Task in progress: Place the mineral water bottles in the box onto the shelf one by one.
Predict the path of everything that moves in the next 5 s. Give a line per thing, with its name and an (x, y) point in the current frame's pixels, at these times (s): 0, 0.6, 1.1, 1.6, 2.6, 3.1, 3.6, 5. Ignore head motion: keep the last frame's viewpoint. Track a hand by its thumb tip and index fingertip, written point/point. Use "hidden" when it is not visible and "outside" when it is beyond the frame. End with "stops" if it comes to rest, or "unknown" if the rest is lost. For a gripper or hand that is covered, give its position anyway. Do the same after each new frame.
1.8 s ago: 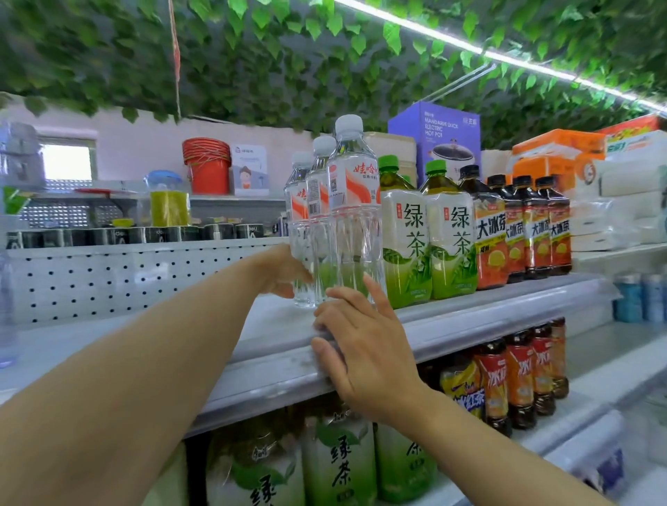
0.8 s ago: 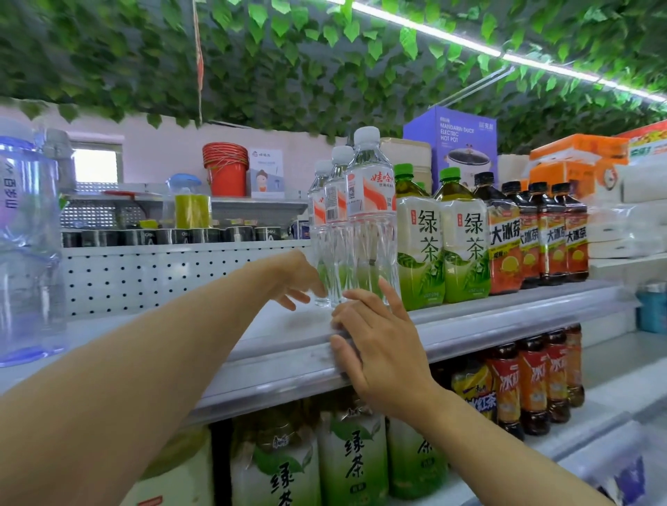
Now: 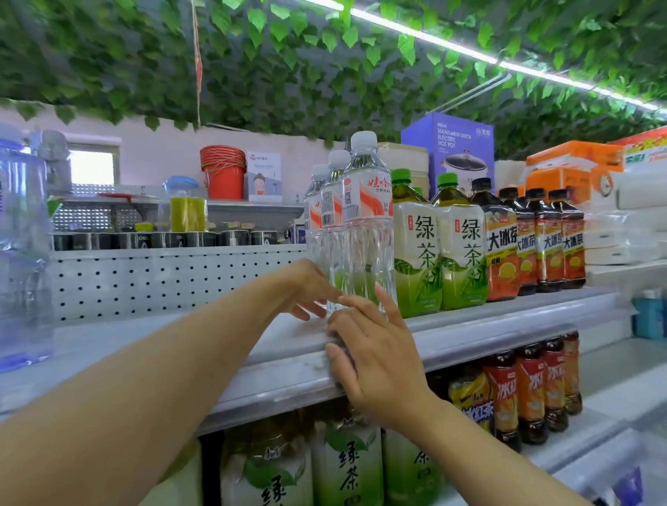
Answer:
left hand: (341, 298)/(330, 290) (313, 293)/(306, 285) (321, 287)/(315, 285) (318, 294)/(306, 285) (45, 423)/(44, 368) unknown
right hand: (329, 340)/(335, 343) (329, 340)/(334, 341) (329, 340)/(336, 342) (328, 341)/(336, 343) outside/(125, 480) unknown

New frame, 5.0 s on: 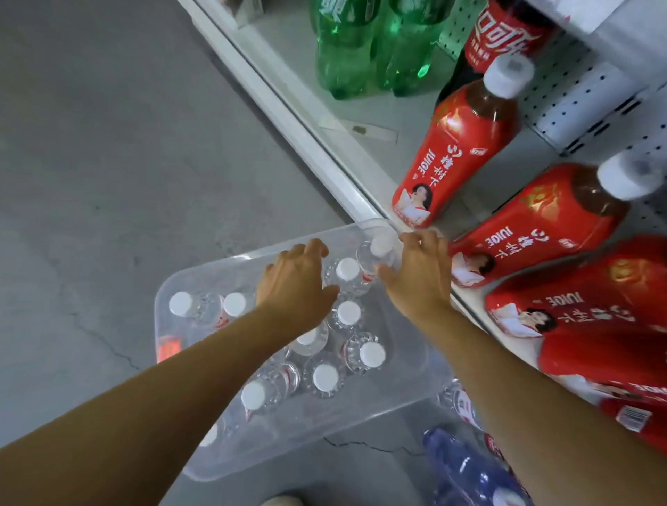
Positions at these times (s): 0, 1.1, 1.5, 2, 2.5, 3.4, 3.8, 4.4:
left hand: (338, 282)/(325, 247) (406, 222)/(357, 59) unknown

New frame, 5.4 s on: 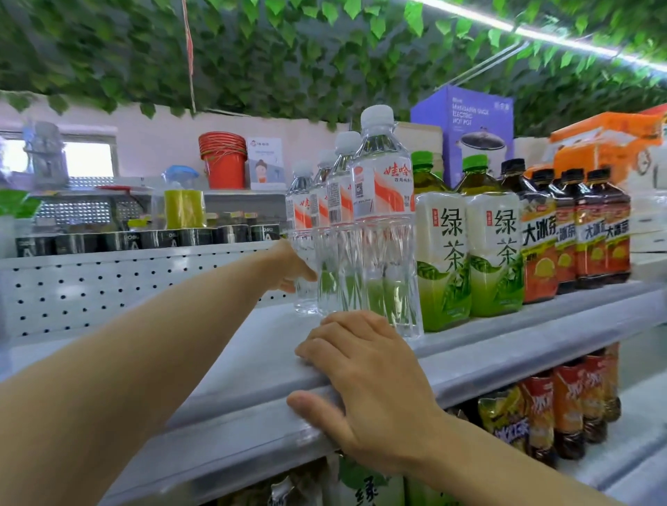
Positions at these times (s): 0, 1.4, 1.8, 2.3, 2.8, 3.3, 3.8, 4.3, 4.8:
left hand: (317, 280)/(308, 263) (316, 285)/(318, 267) (286, 292)/(274, 261) (208, 338)/(198, 303) unknown
right hand: (285, 381)/(303, 362) (286, 385)/(307, 363) (287, 387)/(305, 362) (240, 436)/(261, 350) unknown

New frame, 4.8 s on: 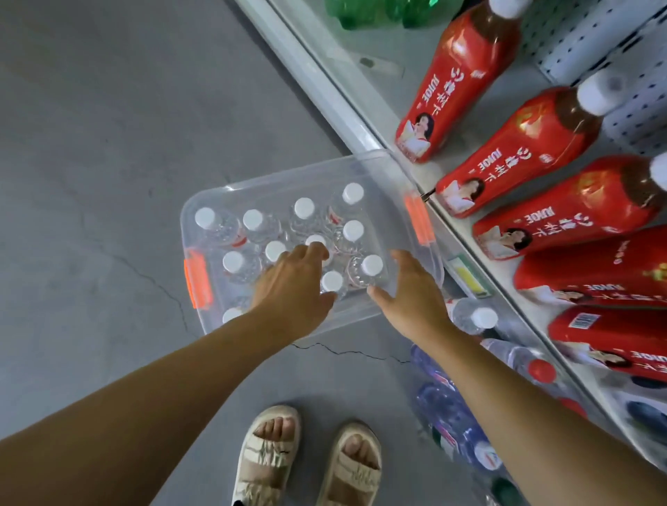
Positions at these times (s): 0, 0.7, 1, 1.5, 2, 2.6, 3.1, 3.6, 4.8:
clear water bottle with red-white label: (366, 270) (376, 265) (453, 224) hidden hidden hidden hidden hidden hidden
left hand: (333, 286)/(326, 248) (335, 263)/(333, 231) (356, 263)/(356, 218) unknown
right hand: (368, 282)/(390, 249) (383, 258)/(394, 250) (454, 212)/(462, 196) unknown

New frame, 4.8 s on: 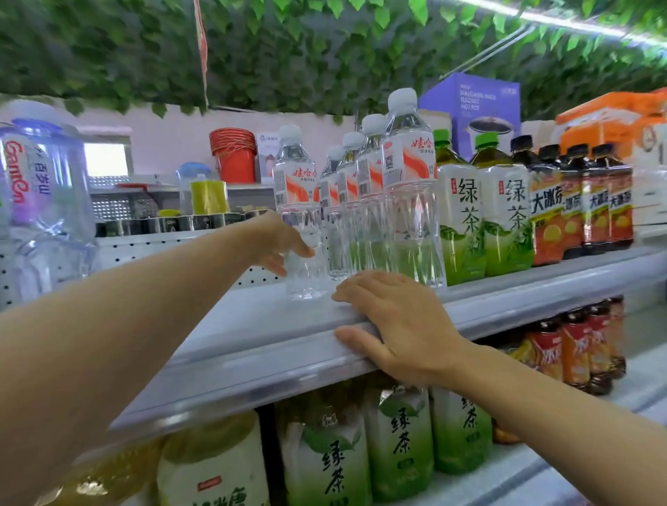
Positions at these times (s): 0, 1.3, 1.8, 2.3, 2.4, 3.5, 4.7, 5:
clear water bottle with red-white label: (299, 213) hidden hidden (316, 217) (316, 217) (316, 217) hidden hidden

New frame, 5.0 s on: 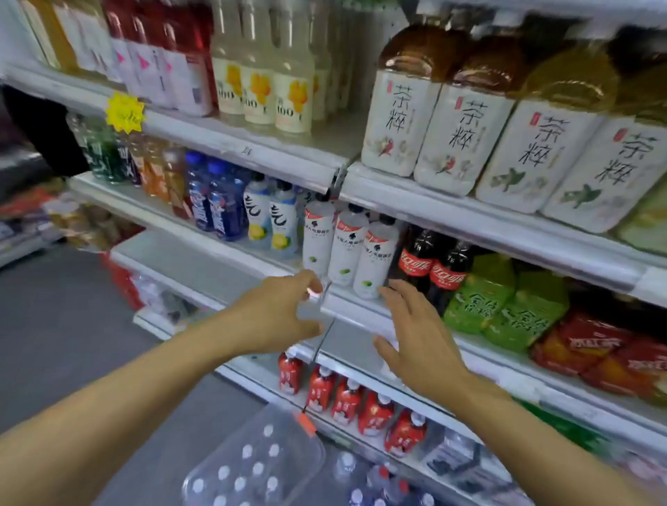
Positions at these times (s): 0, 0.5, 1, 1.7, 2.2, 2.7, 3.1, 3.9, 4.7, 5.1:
clear water bottle with red-white label: (273, 456) (273, 456) (273, 456) (273, 451) (286, 445) (285, 393) (278, 348) (513, 173) hidden hidden
left hand: (327, 325)/(324, 288) (246, 460)/(239, 434) (262, 480)/(253, 463) (260, 464)/(251, 446) (264, 459)/(257, 440) (281, 423)/(267, 397) (293, 375)/(273, 337) (497, 228)/(473, 165) unknown
right hand: (370, 330)/(378, 282) (300, 436)/(300, 400) (286, 458)/(289, 433) (267, 457)/(275, 440) (284, 432)/(290, 427) (286, 365)/(289, 363) (276, 296)/(281, 296) (601, 34)/(579, 57) outside outside

